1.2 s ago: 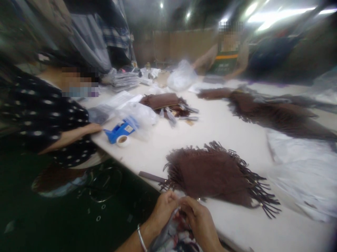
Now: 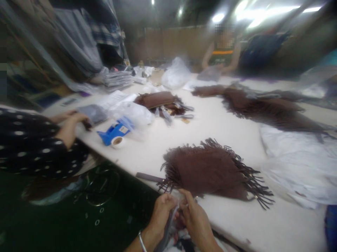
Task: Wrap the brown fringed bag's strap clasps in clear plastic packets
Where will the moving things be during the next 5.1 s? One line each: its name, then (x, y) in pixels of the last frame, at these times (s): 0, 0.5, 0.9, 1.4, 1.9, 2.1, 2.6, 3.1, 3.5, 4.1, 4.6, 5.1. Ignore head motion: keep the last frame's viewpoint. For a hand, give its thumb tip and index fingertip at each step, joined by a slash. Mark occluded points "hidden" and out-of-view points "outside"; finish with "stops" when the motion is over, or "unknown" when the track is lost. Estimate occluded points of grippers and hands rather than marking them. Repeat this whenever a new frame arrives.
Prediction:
clear plastic packet: (172, 218) (171, 217) (171, 218) (171, 220) (172, 220) (171, 221) (169, 222) (171, 220) (171, 218) (177, 226) (178, 224) (173, 223)
left hand: (176, 202)/(176, 203) (179, 204)/(177, 204) (178, 200)/(176, 202) (179, 200)/(176, 204) (179, 200)/(176, 205) (179, 200)/(176, 205) (178, 200)/(175, 204) (179, 205)/(177, 203) (180, 203)/(176, 204) (180, 208)/(180, 215) (183, 205)/(181, 213) (177, 204)/(175, 208)
right hand: (186, 205)/(180, 193) (186, 210)/(177, 195) (184, 210)/(178, 197) (182, 206)/(178, 216) (180, 207)/(178, 215) (178, 208)/(178, 214) (176, 210)/(175, 210) (179, 219)/(176, 204) (178, 209)/(175, 211) (181, 200)/(177, 209) (182, 201)/(178, 208) (181, 204)/(178, 209)

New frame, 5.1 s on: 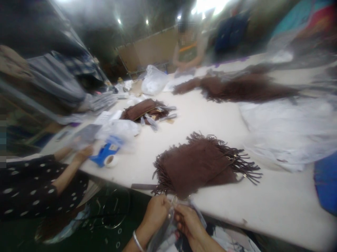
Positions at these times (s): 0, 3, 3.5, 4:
brown fringed suede bag: (192, 166) (188, 175) (227, 147) hidden
right hand: (174, 203)/(174, 209) (209, 181)/(206, 186) (231, 168)/(231, 167) outside/(321, 107)

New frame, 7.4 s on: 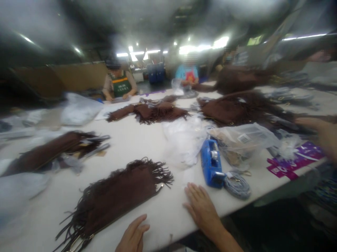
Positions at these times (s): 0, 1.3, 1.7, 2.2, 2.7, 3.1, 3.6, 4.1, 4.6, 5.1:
small clear plastic packet: (187, 186) (159, 242) (135, 251) outside outside outside outside outside outside outside
left hand: (142, 235)/(148, 228) (157, 251)/(156, 234) outside outside outside outside outside outside outside outside
right hand: (187, 204)/(185, 190) (164, 234)/(162, 234) (144, 239)/(149, 234) outside outside outside outside outside outside outside

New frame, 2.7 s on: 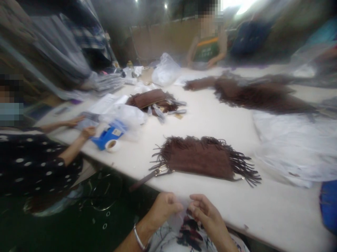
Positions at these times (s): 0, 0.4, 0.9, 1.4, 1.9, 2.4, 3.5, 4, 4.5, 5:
small clear plastic packet: (182, 209) (173, 205) (167, 203) (162, 200) (157, 199) (151, 198) (158, 186) (163, 189) (164, 187) (161, 191)
left hand: (184, 207)/(178, 209) (175, 206)/(170, 207) (168, 202)/(164, 208) (163, 201)/(158, 206) (154, 198)/(155, 206) (146, 200)/(146, 205) (156, 193)/(159, 194) (163, 191)/(165, 185) (160, 195)/(166, 184) (158, 189)/(159, 184)
right hand: (191, 205)/(191, 200) (180, 199)/(178, 198) (166, 204)/(166, 204) (162, 202)/(162, 193) (162, 192)/(163, 196) (170, 178)/(164, 175) (168, 186)/(169, 187) (171, 185)/(170, 187) (171, 185)/(169, 187) (174, 184)/(171, 185)

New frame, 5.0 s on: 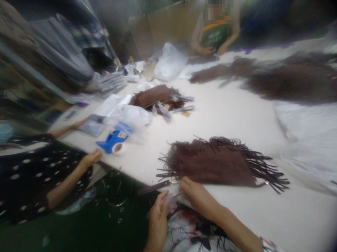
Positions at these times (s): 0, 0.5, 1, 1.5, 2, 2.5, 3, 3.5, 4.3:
brown fringed suede bag: (214, 164) (214, 164) (214, 164) (214, 164) (214, 164) (212, 169) (206, 177) stops
small clear plastic packet: (171, 200) (172, 196) (169, 200) (165, 199) (168, 197) (172, 204) (169, 218) (177, 220) (178, 219)
left hand: (168, 198)/(168, 191) (165, 198)/(167, 191) (165, 198)/(166, 191) (160, 198)/(162, 192) (163, 199)/(166, 193) (172, 205)/(175, 205) (168, 212)/(170, 216) (172, 213)/(176, 219) (176, 210)/(178, 212)
right hand: (185, 192)/(182, 194) (182, 196)/(182, 197) (186, 191)/(181, 192) (185, 191)/(182, 194) (184, 193)/(183, 195) (179, 206)/(177, 204) (195, 213)/(184, 211) (189, 222)/(184, 220) (182, 212)/(181, 215)

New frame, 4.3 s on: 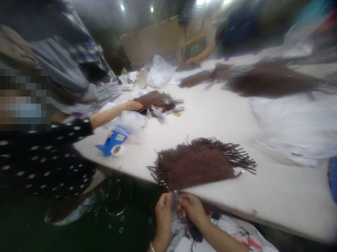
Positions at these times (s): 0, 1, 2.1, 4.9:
right hand: (178, 196)/(178, 201) (178, 192)/(178, 199) (178, 194)/(178, 199) outside

